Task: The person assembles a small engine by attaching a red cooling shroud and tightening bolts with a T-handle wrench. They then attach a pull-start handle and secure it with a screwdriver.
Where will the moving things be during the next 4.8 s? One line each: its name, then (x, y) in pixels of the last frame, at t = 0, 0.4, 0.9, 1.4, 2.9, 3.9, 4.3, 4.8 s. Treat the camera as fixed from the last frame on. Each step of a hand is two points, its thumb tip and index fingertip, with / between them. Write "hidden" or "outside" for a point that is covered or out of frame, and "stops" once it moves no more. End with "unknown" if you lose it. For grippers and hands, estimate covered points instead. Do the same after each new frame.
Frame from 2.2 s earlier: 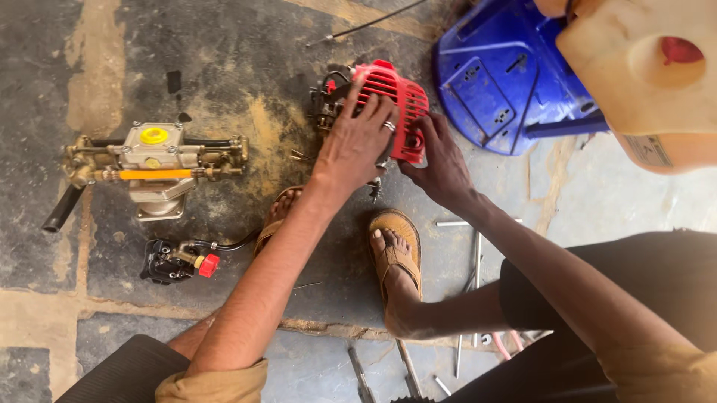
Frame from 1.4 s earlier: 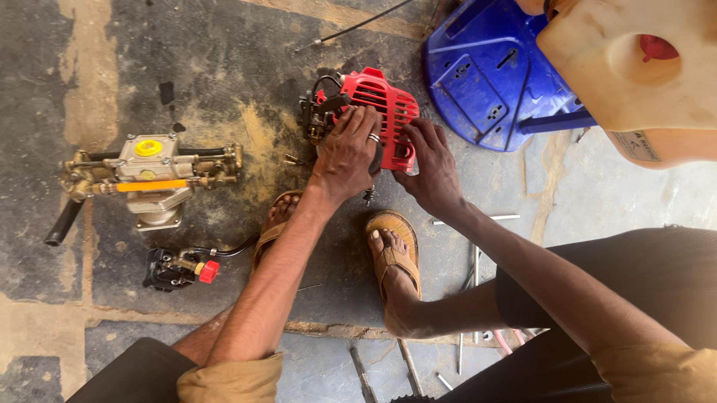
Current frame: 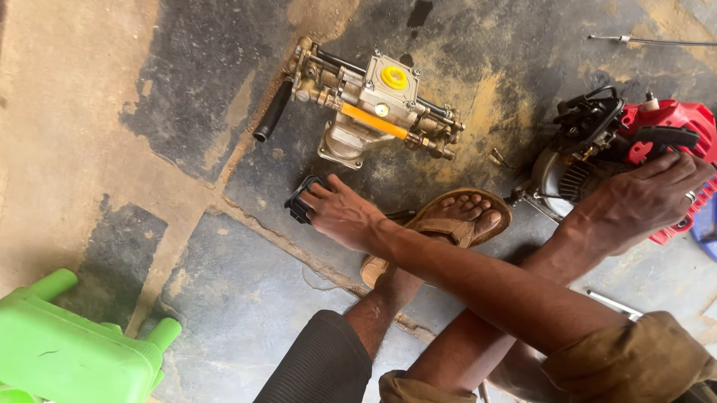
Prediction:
small engine with red shroud: (627, 166) (631, 165) (630, 166) (635, 165) (657, 163) (660, 168) (655, 168) (663, 171)
left hand: (403, 274)/(420, 257) (392, 275)/(407, 266) (423, 247)/(439, 231) (636, 206)/(652, 201) (633, 216)/(684, 169) (640, 213)/(681, 177) (638, 216)/(668, 183) (631, 228)/(697, 170)
right hand: (329, 228)/(327, 222) (333, 232)/(335, 231) (323, 221)/(312, 204) outside (702, 233)/(694, 207) (696, 234)/(700, 207) (694, 236)/(690, 211) (680, 229)/(690, 213)

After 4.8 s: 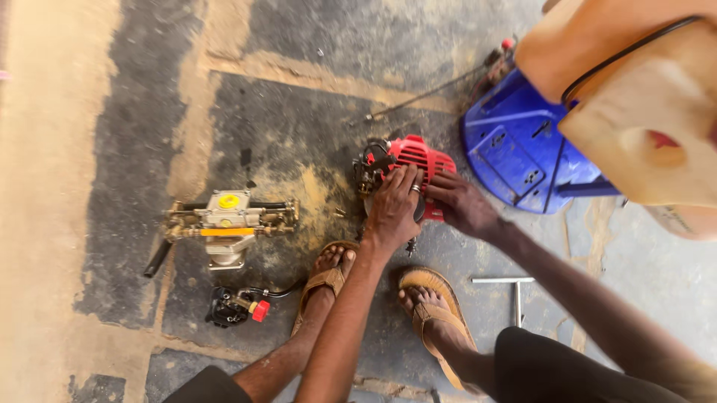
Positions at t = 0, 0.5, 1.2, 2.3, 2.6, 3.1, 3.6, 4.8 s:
teal T-handle wrench: (497, 379) (497, 379) (497, 379) (497, 379) (497, 379) (527, 323) (568, 247) (457, 181)
right hand: (433, 207)/(423, 196) (424, 205)/(429, 201) (518, 393)/(523, 378) (504, 357)/(509, 335) (507, 355)/(512, 334) (517, 346)/(521, 329) (553, 261)/(554, 243) (450, 190)/(440, 163)

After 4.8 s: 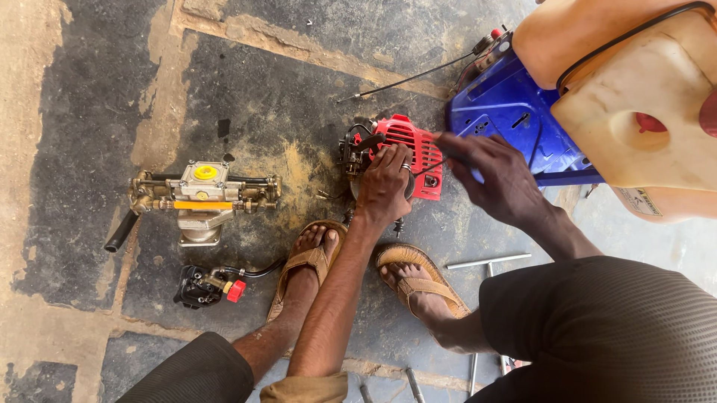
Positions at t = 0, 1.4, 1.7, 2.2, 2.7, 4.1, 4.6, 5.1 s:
teal T-handle wrench: (454, 159) (448, 164) (438, 167) (436, 156) (438, 168) (440, 171) (431, 172) (441, 168)
left hand: (414, 199)/(407, 153) (413, 198)/(404, 170) (413, 198)/(405, 153) (408, 194)/(404, 164) (412, 196)/(405, 167) (413, 197)/(404, 171) stops
right hand: (447, 167)/(440, 138) (440, 151)/(440, 131) (441, 175)/(444, 150) (440, 169)/(435, 149) (446, 178)/(444, 154) (444, 165)/(434, 147) (437, 189)/(426, 145) (438, 189)/(428, 150)

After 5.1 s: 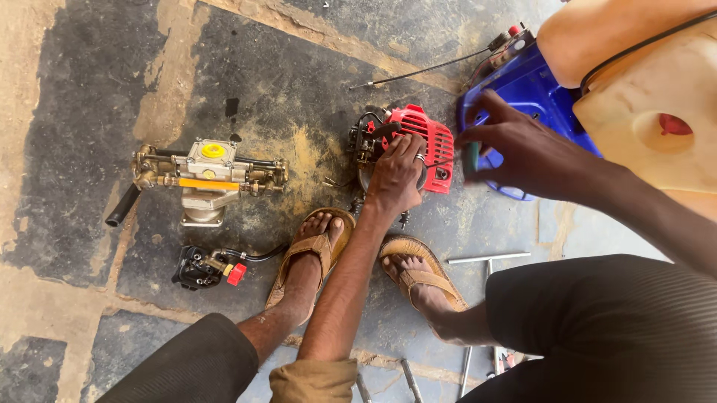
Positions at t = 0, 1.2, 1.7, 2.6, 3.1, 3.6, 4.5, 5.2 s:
left hand: (422, 188)/(413, 167) (422, 191)/(419, 142) stops
right hand: (458, 179)/(450, 140) (454, 157)/(447, 141) (448, 166)/(449, 136) (452, 164)/(450, 136) (450, 156)/(453, 150) (446, 154)/(445, 144) (448, 171)/(439, 143) (473, 191)/(459, 161)

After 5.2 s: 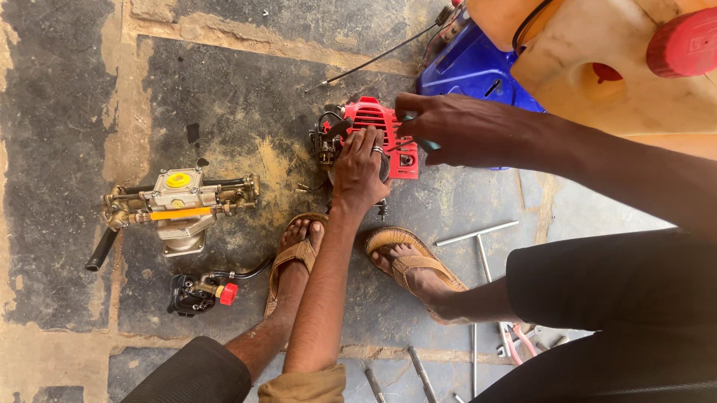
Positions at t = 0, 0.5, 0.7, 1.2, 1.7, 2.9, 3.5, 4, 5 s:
teal T-handle wrench: (414, 138) (413, 136) (416, 134) (400, 149) (409, 146) (400, 151) (406, 146) (395, 141) (408, 157)
right hand: (424, 171)/(405, 144) (426, 166)/(394, 134) (429, 157)/(398, 128) (402, 153)/(389, 126) (405, 168)/(398, 139) (401, 162)/(380, 137) (432, 152)/(396, 138) (400, 136)/(429, 151) (425, 172)/(397, 144)

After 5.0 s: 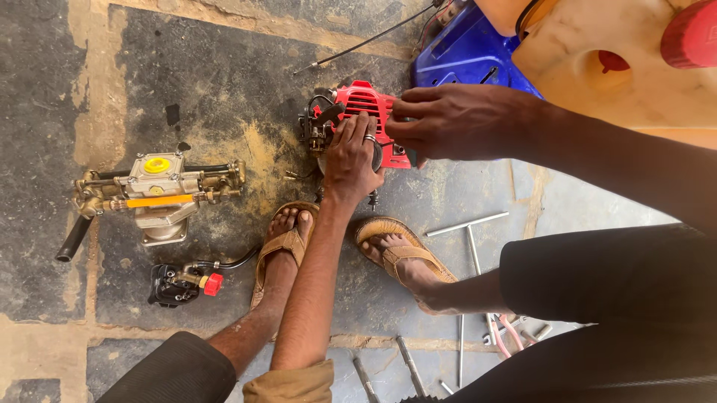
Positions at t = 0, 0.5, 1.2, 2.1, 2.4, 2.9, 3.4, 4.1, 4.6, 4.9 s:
small engine with red shroud: (355, 131) (356, 132) (355, 131) (354, 133) (354, 133) (355, 133) (358, 133) (356, 133) (345, 141) (347, 161)
teal T-handle wrench: (403, 144) (386, 150) hidden (384, 116) (386, 119) (392, 133) hidden hidden hidden hidden
left hand: (382, 167)/(369, 117) (384, 165)/(370, 116) (382, 165)/(367, 126) (378, 167)/(367, 135) (379, 167)/(369, 118) (381, 165)/(372, 116) (384, 174)/(373, 118) (311, 117)/(306, 143) (270, 132)/(291, 120) (278, 168)/(295, 151)
right hand: (421, 161)/(392, 131) (402, 148)/(395, 125) (385, 130)/(404, 144) (364, 124)/(359, 126) (374, 111)/(365, 109) (387, 90)/(384, 82) (417, 158)/(417, 156) (382, 111)/(375, 110) (410, 100)/(375, 100) (390, 115)/(373, 115)

